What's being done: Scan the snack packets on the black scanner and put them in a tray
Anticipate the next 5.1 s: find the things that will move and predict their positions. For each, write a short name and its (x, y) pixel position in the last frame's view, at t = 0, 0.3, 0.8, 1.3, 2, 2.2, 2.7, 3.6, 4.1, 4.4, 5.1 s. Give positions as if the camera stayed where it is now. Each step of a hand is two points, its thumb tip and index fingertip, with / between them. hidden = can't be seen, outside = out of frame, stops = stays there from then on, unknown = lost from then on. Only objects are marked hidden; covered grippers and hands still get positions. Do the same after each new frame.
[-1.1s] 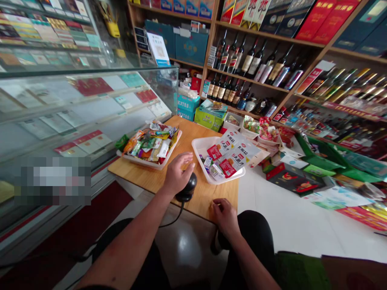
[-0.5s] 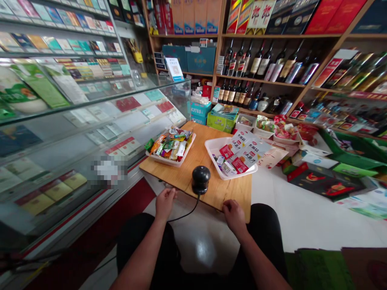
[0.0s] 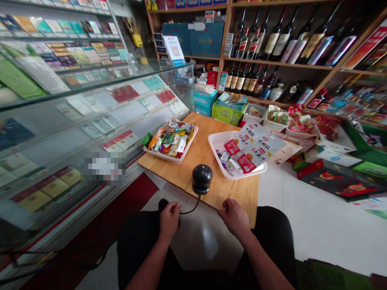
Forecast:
black barcode scanner: (202, 178) (202, 178) (202, 178) (202, 178) (204, 179) (202, 180) (200, 179) (202, 172) stops
left hand: (180, 205)/(181, 208) (190, 197)/(190, 199) (194, 200)/(194, 198) (188, 183)/(187, 181) (193, 186)/(193, 179) (179, 199)/(178, 192) unknown
right hand: (223, 211)/(225, 209) (222, 212)/(226, 210) (224, 212)/(226, 210) (226, 214)/(224, 210) (209, 195)/(210, 195) (207, 193)/(210, 193) (205, 190)/(210, 194) (210, 185)/(210, 181) (212, 177)/(211, 172) (213, 180)/(211, 174) (212, 182)/(212, 180)

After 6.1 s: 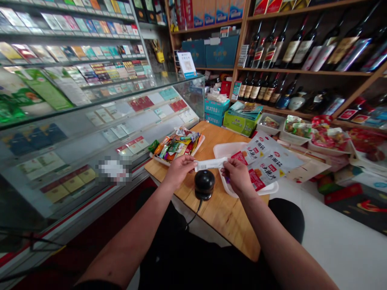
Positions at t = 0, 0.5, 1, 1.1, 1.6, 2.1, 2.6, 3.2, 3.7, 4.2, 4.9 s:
white stick snack packet: (211, 164) (214, 161) (214, 164) (213, 164) (214, 164) (227, 159) (230, 166) (230, 166) hidden hidden hidden
green and white snack packet: hidden hidden hidden hidden hidden (179, 144) (179, 144) (179, 144) (180, 146) (183, 137) (207, 148)
left hand: (197, 163)/(196, 161) (203, 159)/(202, 160) (203, 162)/(202, 163) (203, 162)/(202, 164) (204, 161)/(203, 162) (217, 153)/(217, 156) (226, 156)/(226, 150) (198, 153)/(199, 153) (179, 150)/(179, 150) (174, 136)/(174, 137) (198, 145)/(200, 145)
right hand: (223, 161)/(224, 163) (226, 161)/(226, 163) (226, 164)/(224, 167) (226, 165)/(224, 167) (227, 165)/(226, 168) (239, 165)/(239, 167) (243, 169)/(243, 168) (232, 165)/(231, 165) (228, 165)/(227, 164) (220, 157)/(219, 159) (209, 150)/(209, 155)

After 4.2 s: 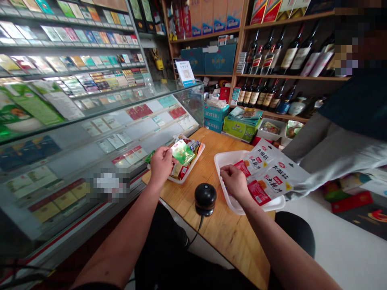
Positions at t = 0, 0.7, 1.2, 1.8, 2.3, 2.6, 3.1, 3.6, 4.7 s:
green and white snack packet: (182, 152) (209, 170) (209, 166) (212, 170) stops
left hand: (172, 150)/(172, 150) (199, 161)/(200, 159) (203, 168)/(200, 170) (202, 169)/(200, 173) (200, 171)/(200, 175) (199, 171)/(199, 174) (201, 170)/(201, 173) (201, 169)/(202, 170) (203, 174)/(203, 172)
right hand: (222, 171)/(221, 172) (211, 166)/(210, 169) (213, 167)/(213, 171) (215, 173)/(218, 178) (214, 176)/(213, 180) (214, 177)/(211, 176) (215, 177)/(214, 180) (215, 172)/(214, 176) (214, 173)/(213, 175)

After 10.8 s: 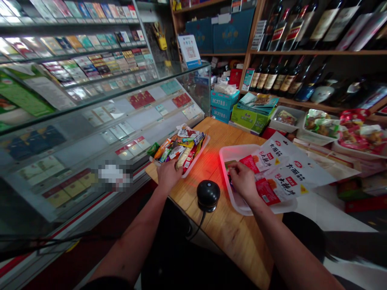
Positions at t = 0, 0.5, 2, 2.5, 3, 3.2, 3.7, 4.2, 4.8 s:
yellow stick snack packet: (181, 159) (178, 160) (194, 168) (197, 170) (198, 172) (199, 172) (201, 173) (221, 169) (258, 177)
left hand: (181, 167)/(178, 162) (176, 166)/(174, 162) (176, 165)/(175, 162) (180, 165)/(179, 164) (181, 165)/(181, 164) (182, 166)/(182, 164) (183, 165)/(182, 163) (201, 160)/(201, 157) (237, 169)/(236, 157)
right hand: (233, 169)/(229, 167) (222, 167)/(218, 166) (214, 165)/(215, 169) (216, 169)/(216, 172) (217, 171)/(216, 174) (220, 172)/(218, 173) (220, 173)/(217, 172) (239, 171)/(236, 171) (268, 189)/(266, 186)

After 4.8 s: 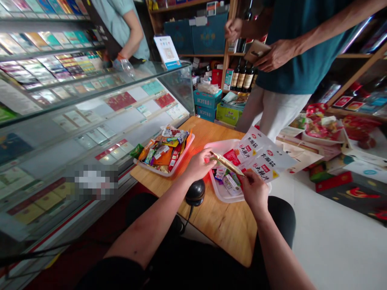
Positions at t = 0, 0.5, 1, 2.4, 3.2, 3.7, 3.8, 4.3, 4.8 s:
red stick snack packet: (175, 158) (175, 158) (174, 156) (156, 163) (203, 162) (206, 162) (206, 163) (206, 165) (207, 166)
left hand: (216, 161)/(216, 151) (199, 161)/(197, 155) (171, 167)/(168, 168) (143, 174)/(144, 177) (180, 172)/(180, 170) (185, 169)/(184, 168) (185, 170)/(184, 170) (185, 170)/(186, 171) (187, 168)/(187, 169)
right hand: (245, 177)/(244, 175) (243, 179)/(243, 178) (236, 179)/(234, 177) (214, 168)/(215, 166) (219, 152)/(216, 158) (220, 153)/(218, 157) (219, 154)/(219, 158) (219, 158)/(219, 161) (223, 161)/(223, 163)

